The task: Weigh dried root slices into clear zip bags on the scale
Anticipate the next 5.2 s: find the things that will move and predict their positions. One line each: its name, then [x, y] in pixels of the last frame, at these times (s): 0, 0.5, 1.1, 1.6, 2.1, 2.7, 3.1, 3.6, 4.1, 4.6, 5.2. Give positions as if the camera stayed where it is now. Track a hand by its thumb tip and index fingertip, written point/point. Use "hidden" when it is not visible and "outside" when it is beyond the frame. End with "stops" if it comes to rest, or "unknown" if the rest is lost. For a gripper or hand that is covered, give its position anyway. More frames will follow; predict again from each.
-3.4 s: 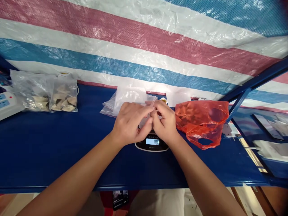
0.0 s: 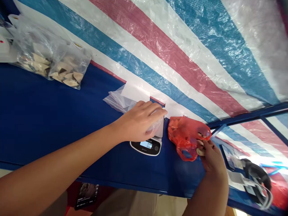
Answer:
clear zip bag: [155, 127] [161, 135] [158, 126] [157, 124] [156, 122] [159, 122] [155, 123] [155, 123] [155, 123] [162, 126] [167, 125]
handful of dried root slices: [201, 149] [192, 161] [179, 117] [175, 128] [167, 122] [180, 129] [176, 130] [180, 135] [186, 143] [191, 146] [188, 149]
left hand: [155, 125]/[166, 115] [163, 141]/[174, 127] [166, 137]/[168, 118] [160, 131]/[166, 108] [162, 130]/[166, 106] [165, 137]/[181, 122] [132, 94]/[130, 97] [134, 101]/[132, 104] [145, 121]/[151, 109] [166, 145]/[179, 133] [172, 139]/[188, 120]
right hand: [198, 138]/[200, 139] [193, 152]/[193, 154] [180, 110]/[176, 109] [164, 111]/[163, 123] [167, 98]/[162, 108] [192, 114]/[186, 119] [180, 117]/[177, 121] unknown

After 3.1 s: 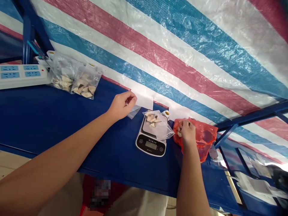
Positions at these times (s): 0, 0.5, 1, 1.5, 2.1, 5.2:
clear zip bag: [158, 124] [158, 124] [158, 124] [165, 127] [169, 125] [161, 127]
handful of dried root slices: [180, 131] [184, 135] [189, 142] [192, 144] [187, 145] hidden
left hand: [135, 100]/[134, 102] [137, 106]/[136, 108] [147, 122]/[152, 111] [169, 145]/[182, 133] [173, 137]/[187, 119] [143, 106]/[141, 109]

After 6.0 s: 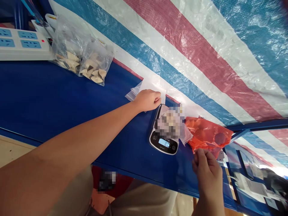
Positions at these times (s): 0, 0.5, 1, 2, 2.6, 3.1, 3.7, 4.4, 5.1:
clear zip bag: [174, 125] [174, 125] [174, 125] [177, 125] [175, 125] [175, 125] [175, 125] [197, 123] [188, 124]
handful of dried root slices: hidden hidden hidden [173, 123] [173, 123] [173, 123] [179, 123] [189, 123] [179, 123]

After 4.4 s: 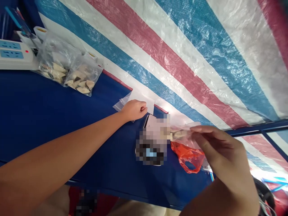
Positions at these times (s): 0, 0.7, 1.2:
clear zip bag: [178, 134] [171, 135] [160, 132]
handful of dried root slices: [170, 134] [162, 135] [154, 128]
right hand: [196, 133]/[194, 130] [193, 130]/[189, 128] [182, 157]/[179, 160]

